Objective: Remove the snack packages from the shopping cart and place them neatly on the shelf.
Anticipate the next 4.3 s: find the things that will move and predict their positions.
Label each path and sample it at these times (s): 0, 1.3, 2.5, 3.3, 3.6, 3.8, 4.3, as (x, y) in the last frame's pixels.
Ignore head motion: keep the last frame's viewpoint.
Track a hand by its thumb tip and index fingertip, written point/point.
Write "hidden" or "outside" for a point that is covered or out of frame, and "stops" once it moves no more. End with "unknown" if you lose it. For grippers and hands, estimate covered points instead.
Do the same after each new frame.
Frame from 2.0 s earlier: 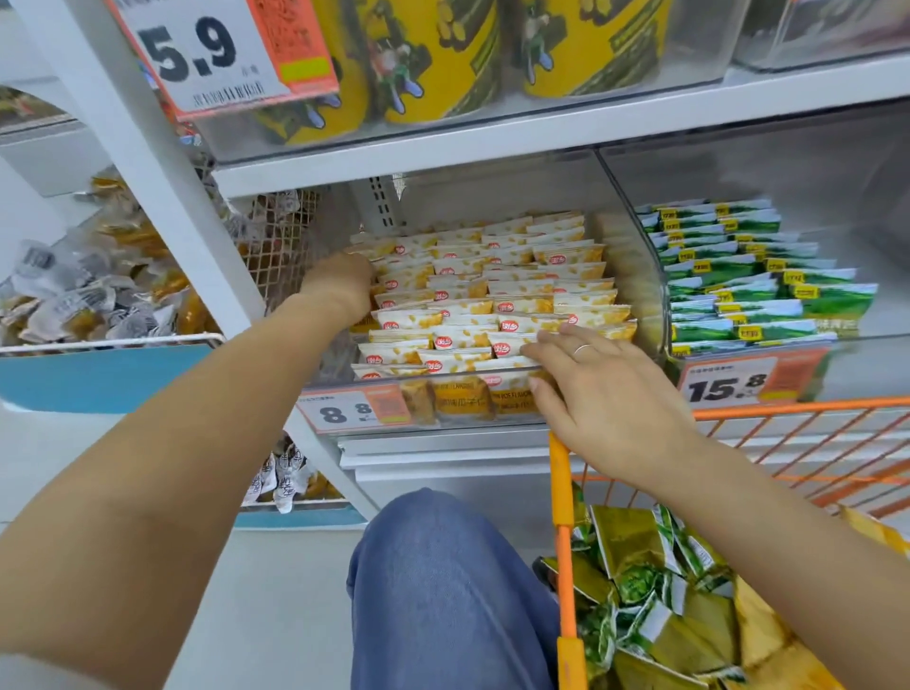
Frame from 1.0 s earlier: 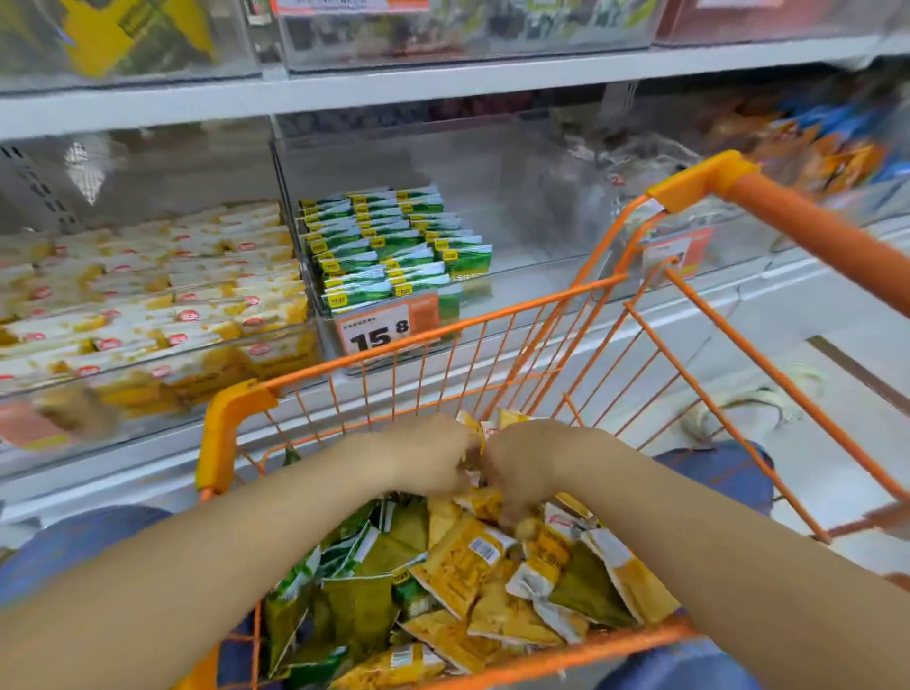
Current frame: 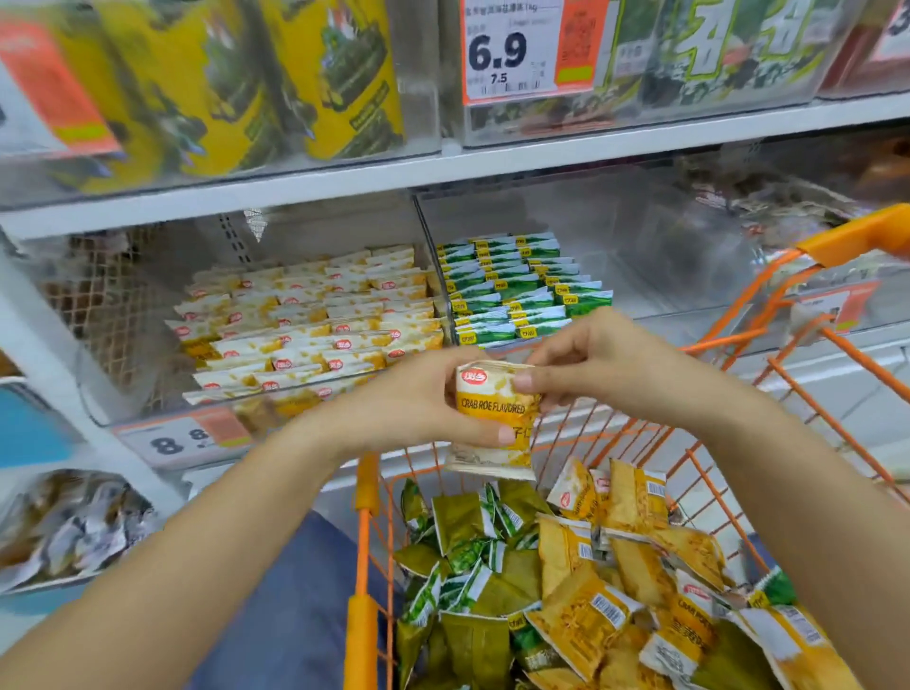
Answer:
yellow and white snack packet: (493, 417) (212, 337) (187, 351) (187, 351) (187, 351) (187, 351) hidden
yellow and white snack packet: (583, 619) hidden (541, 550) (506, 410) (493, 391) (352, 337) (183, 340)
left hand: (513, 434)/(515, 394) (195, 353)/(202, 330) (499, 482)/(547, 475) (495, 384)/(505, 406) (499, 389)/(490, 393) (370, 344)/(350, 345) (179, 350)/(168, 323)
right hand: (511, 383)/(514, 390) (313, 400)/(333, 375) (548, 536)/(518, 494) (533, 415)/(512, 425) (510, 405)/(497, 404) (405, 388)/(399, 371) (364, 392)/(372, 365)

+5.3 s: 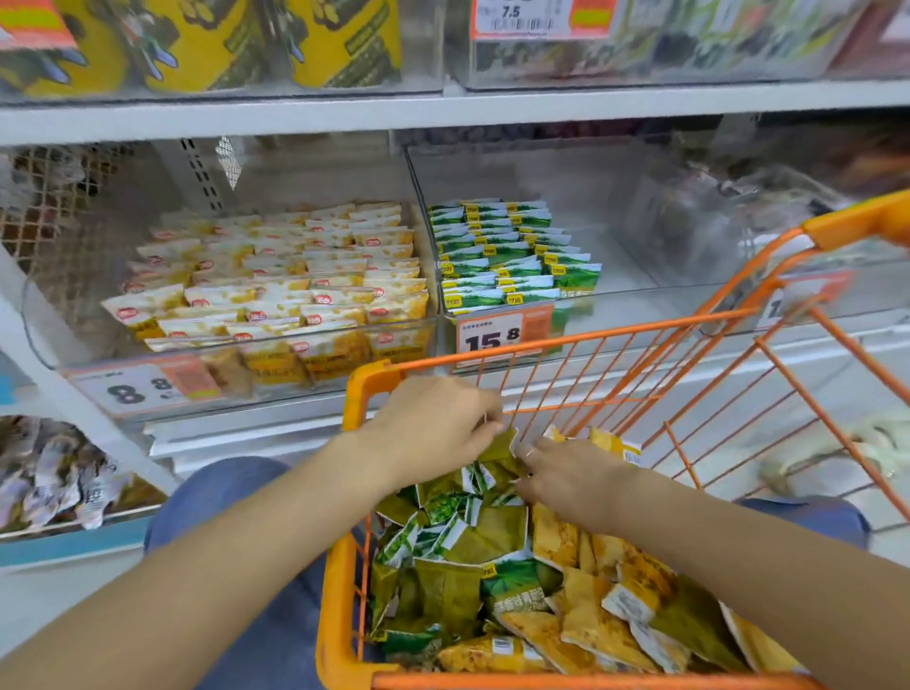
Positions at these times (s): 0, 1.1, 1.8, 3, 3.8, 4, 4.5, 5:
yellow and white snack packet: (555, 534) (380, 335) (126, 304) (146, 305) (146, 305) hidden hidden hidden
yellow and white snack packet: (599, 620) (599, 620) hidden (592, 615) (371, 401) (151, 307) (125, 315) (133, 303)
left hand: (504, 411)/(502, 415) (396, 331)/(388, 321) (123, 300)/(135, 271) (503, 474)/(507, 472) (397, 411)/(403, 349) (222, 334)/(194, 309) (125, 326)/(121, 306) (133, 300)/(150, 270)
right hand: (547, 481)/(520, 477) (416, 374)/(401, 360) (337, 370)/(345, 341) (594, 620)/(586, 593) (370, 356)/(389, 356) (274, 306)/(288, 302) (318, 359)/(327, 318) (358, 382)/(349, 368)

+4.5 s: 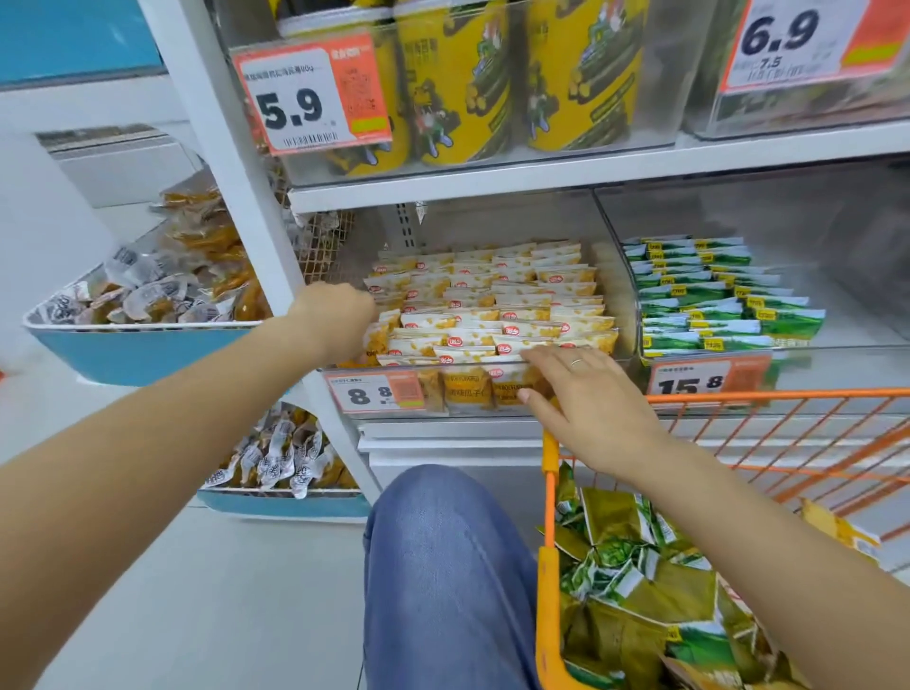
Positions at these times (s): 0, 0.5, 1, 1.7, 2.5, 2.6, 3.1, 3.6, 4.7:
yellow and white snack packet: outside outside outside (539, 393) (377, 344) stops
yellow and white snack packet: outside outside outside outside outside outside outside outside (489, 394)
left hand: (361, 342)/(358, 326) (370, 323)/(382, 299) (688, 500)/(691, 496) (559, 416)/(535, 391) (350, 356)/(348, 343) (356, 353)/(348, 337) (355, 344)/(366, 352) (710, 538)/(705, 538) (501, 419)/(484, 403)
right hand: (526, 388)/(521, 349) (566, 415)/(549, 399) outside (570, 367)/(575, 384) (523, 387)/(512, 351) (523, 386)/(512, 351) (545, 396)/(530, 372) outside (499, 420)/(495, 394)

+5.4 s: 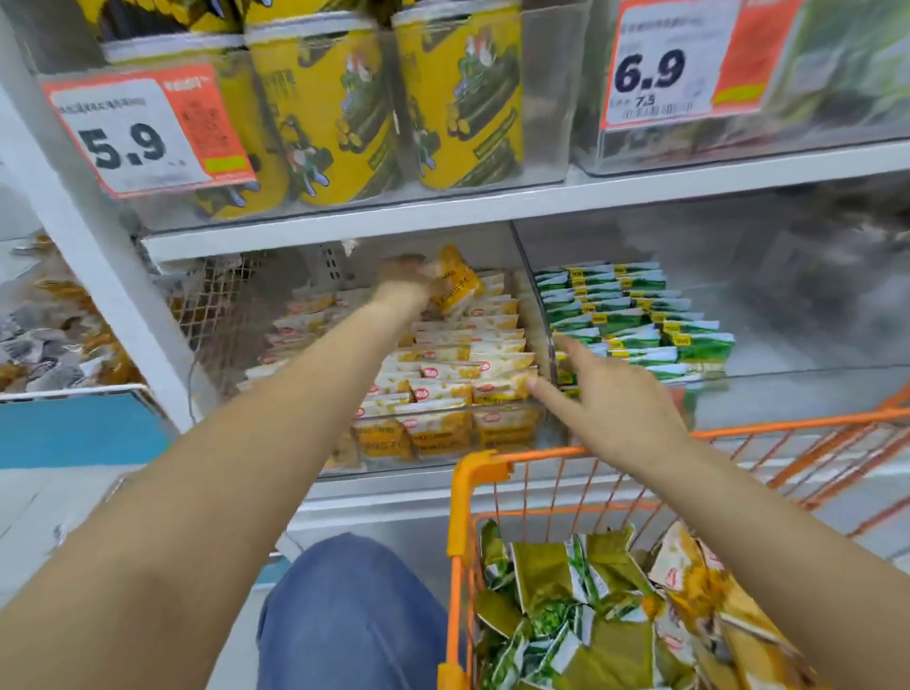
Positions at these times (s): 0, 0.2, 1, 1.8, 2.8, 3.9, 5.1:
yellow and white snack packet: (455, 280) (462, 275) (491, 255) (491, 255) (491, 255) hidden hidden
yellow and white snack packet: outside outside outside (723, 532) (456, 279) (494, 260) (494, 260)
yellow and white snack packet: hidden hidden (759, 668) (759, 668) (759, 668) (759, 668) (711, 503)
right hand: (527, 374)/(555, 330) (531, 372)/(552, 366) (640, 366)/(637, 397) (720, 504)/(689, 448) (536, 345)/(559, 310) (635, 458)/(619, 476) (692, 452)/(662, 481)

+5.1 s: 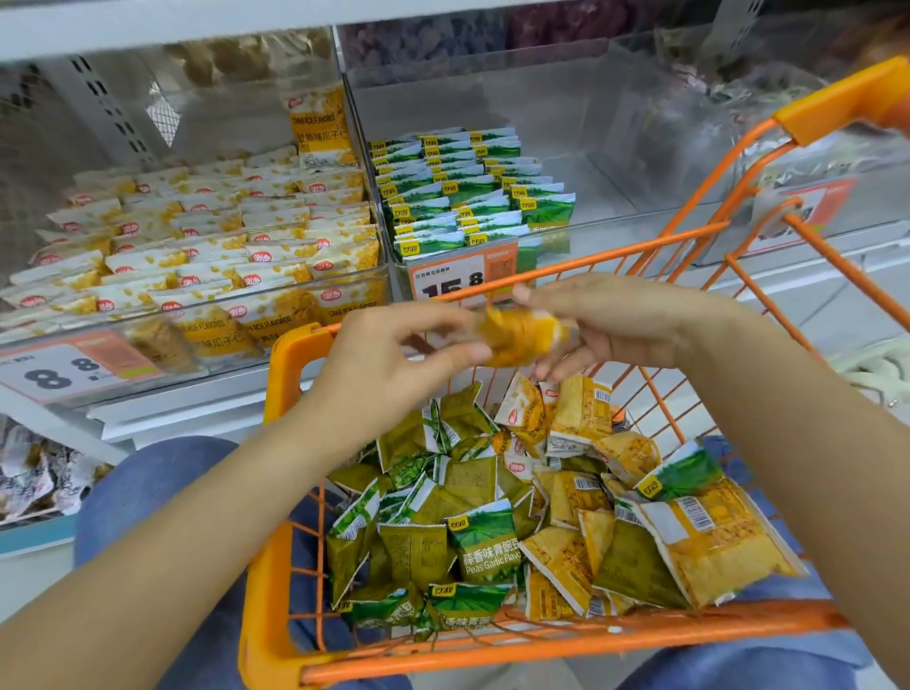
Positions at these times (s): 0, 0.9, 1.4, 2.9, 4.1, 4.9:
yellow and white snack packet: (520, 336) (320, 188) (280, 121) (319, 130) stops
green pea snack packet: hidden hidden hidden (457, 412) (555, 240) (548, 206)
left hand: (489, 346)/(495, 333) (335, 192)/(337, 193) (291, 112)/(255, 129) (442, 347)/(440, 344) (571, 228)/(578, 206) (538, 215)/(528, 207)
right hand: (508, 294)/(492, 330) (385, 219)/(373, 191) (363, 207)/(383, 148) (450, 403)/(436, 380) (550, 232)/(559, 174) (574, 228)/(579, 207)

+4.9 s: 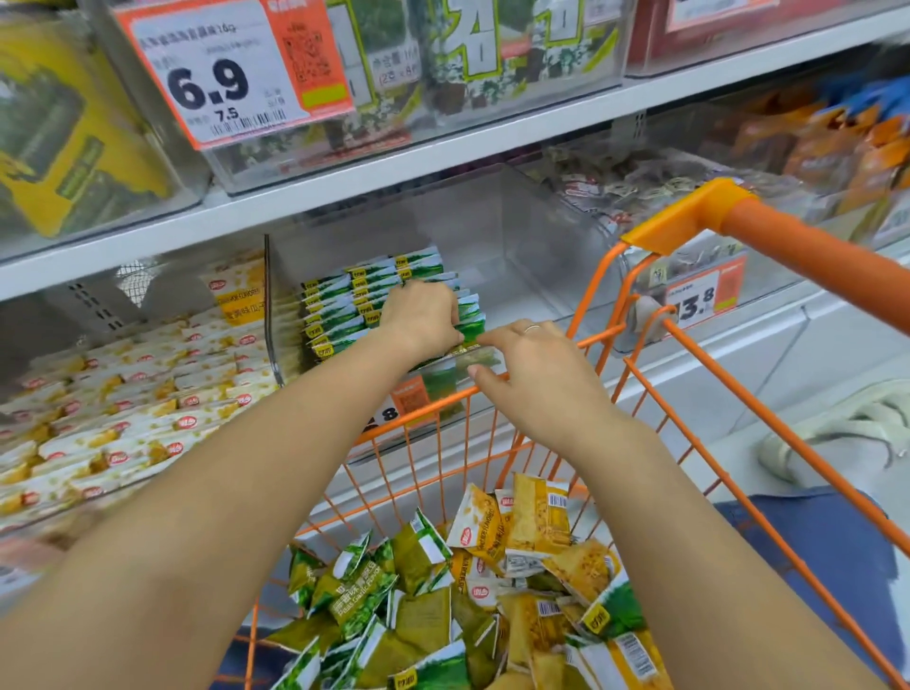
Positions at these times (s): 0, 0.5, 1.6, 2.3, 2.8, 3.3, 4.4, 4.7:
yellow and white snack packet: (580, 568) (580, 568) (590, 600) (412, 502) (299, 422) (247, 294) (190, 330) (190, 330)
green garlic pea snack packet: (429, 672) (429, 672) (429, 672) (429, 672) (429, 672) (429, 672) outside (361, 586)
left hand: (459, 328)/(449, 322) (409, 355)/(403, 377) (408, 534)/(398, 549) (411, 525)/(432, 487) (308, 414)/(318, 389) (254, 291)/(233, 295) (348, 609)/(343, 572) (317, 538)/(337, 555)
right hand: (467, 357)/(477, 329) (445, 459)/(456, 451) (560, 591)/(551, 560) (384, 463)/(383, 465) (355, 417)/(361, 408) (392, 458)/(393, 388) outside/(436, 677) (370, 561)/(374, 550)

